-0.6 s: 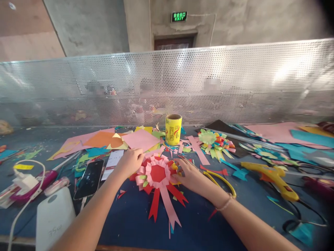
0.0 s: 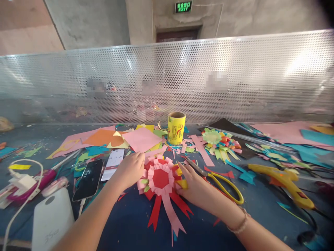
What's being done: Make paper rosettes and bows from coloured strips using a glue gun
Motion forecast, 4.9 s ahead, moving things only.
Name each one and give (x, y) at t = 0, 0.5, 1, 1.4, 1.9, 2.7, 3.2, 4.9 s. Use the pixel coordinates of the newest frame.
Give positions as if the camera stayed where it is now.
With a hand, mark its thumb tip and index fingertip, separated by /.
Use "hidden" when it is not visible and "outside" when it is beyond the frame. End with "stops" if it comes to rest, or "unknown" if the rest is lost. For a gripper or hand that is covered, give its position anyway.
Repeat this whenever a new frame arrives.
pink, red and yellow paper rosette: (161, 179) (155, 179) (165, 167) (169, 168) (165, 165) (164, 166) (163, 156) (165, 178)
left hand: (140, 160)/(142, 165) (136, 159)/(137, 165) (134, 144)/(135, 142) (146, 153)/(147, 149) (148, 154)/(145, 149) (147, 155)/(144, 142) (145, 155)/(140, 140) (146, 160)/(141, 149)
right hand: (177, 185)/(174, 168) (167, 179)/(173, 158) (179, 166)/(182, 152) (186, 165)/(187, 150) (183, 162)/(184, 148) (179, 166)/(182, 154) (178, 157)/(181, 143) (203, 159)/(204, 151)

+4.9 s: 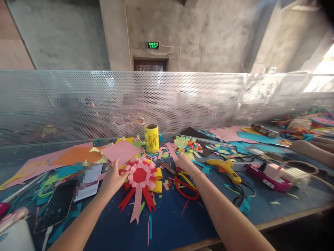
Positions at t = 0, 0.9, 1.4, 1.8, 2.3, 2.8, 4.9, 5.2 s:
pink paper strip: (173, 151) (173, 153) (135, 169) (134, 175) (132, 180) (136, 173) (143, 171) (145, 172)
yellow hot glue gun: (225, 167) (225, 167) (225, 167) (225, 167) (225, 167) (225, 167) (179, 143) (168, 158)
left hand: (126, 170)/(120, 160) (122, 161)/(122, 159) (132, 164)/(127, 159) (130, 164)/(125, 162) (130, 168)/(122, 162) (132, 166)/(128, 164) (141, 173)/(143, 175) (142, 175)/(145, 177)
right hand: (176, 161)/(177, 155) (177, 153)/(175, 153) (145, 177)/(147, 173) (145, 183)/(145, 180) (140, 191)/(144, 192) (143, 178)/(145, 179) (175, 151)/(179, 152) (168, 166)/(171, 169)

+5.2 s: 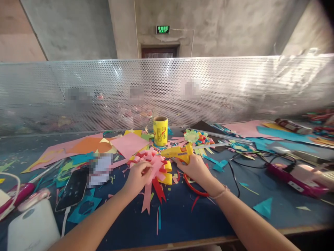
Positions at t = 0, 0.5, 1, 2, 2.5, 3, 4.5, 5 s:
pink paper strip: (155, 166) (154, 167) (154, 166) (148, 162) (144, 161) (146, 163) (151, 163) (152, 165)
yellow hot glue gun: (178, 152) (178, 153) (178, 153) (186, 148) (190, 155) (190, 160) stops
left hand: (151, 167)/(154, 170) (152, 168)/(154, 170) (149, 167)/(152, 169) (147, 161)/(145, 161) (145, 159)/(141, 157) (146, 160)/(145, 160) (151, 163)/(146, 162) (152, 164)/(149, 166)
right hand: (178, 160)/(181, 163) (179, 161)/(180, 163) (181, 162)/(183, 167) (185, 155)/(189, 156) (189, 157)/(193, 159) (147, 158)/(151, 155) (153, 157)/(157, 158) (156, 156)/(159, 156)

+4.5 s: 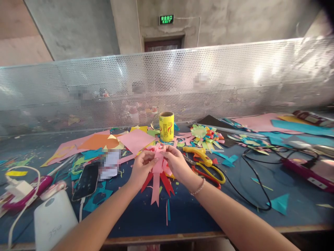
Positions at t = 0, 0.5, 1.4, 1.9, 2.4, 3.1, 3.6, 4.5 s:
pink paper strip: (159, 158) (160, 160) (154, 156) (153, 154) (157, 157) (154, 155) (151, 155) (154, 155)
yellow hot glue gun: (199, 154) (199, 154) (196, 151) (196, 150) (193, 147) (187, 142) (196, 143) (201, 141)
left hand: (159, 158)/(154, 157) (160, 159)/(157, 161) (153, 155)/(150, 157) (151, 155)/(149, 155) (153, 157)/(151, 159) (152, 155)/(150, 156) (150, 155)/(147, 155) (152, 155)/(148, 154)
right hand: (161, 152)/(165, 153) (164, 151)/(167, 150) (182, 147)/(182, 147) (195, 154)/(201, 159) unknown

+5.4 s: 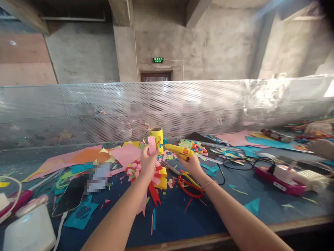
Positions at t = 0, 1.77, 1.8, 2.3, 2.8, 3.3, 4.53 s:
pink paper strip: hidden (153, 148) (153, 148) (167, 153) (161, 153) (162, 155) (156, 150)
yellow hot glue gun: (180, 151) (180, 153) (181, 153) (193, 146) (190, 148) stops
right hand: (177, 155)/(176, 154) (178, 157)/(178, 156) (179, 156)/(179, 155) (188, 150)/(188, 149) unknown

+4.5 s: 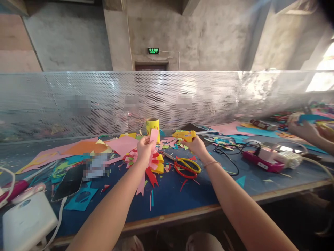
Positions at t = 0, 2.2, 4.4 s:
pink paper strip: (153, 137) (155, 140) (168, 128)
yellow hot glue gun: (185, 136) (203, 148) (203, 148)
left hand: (154, 141)/(151, 137) (135, 146)/(131, 147) unknown
right hand: (182, 142)/(186, 139) (159, 141)/(162, 138) (169, 131)/(173, 129)

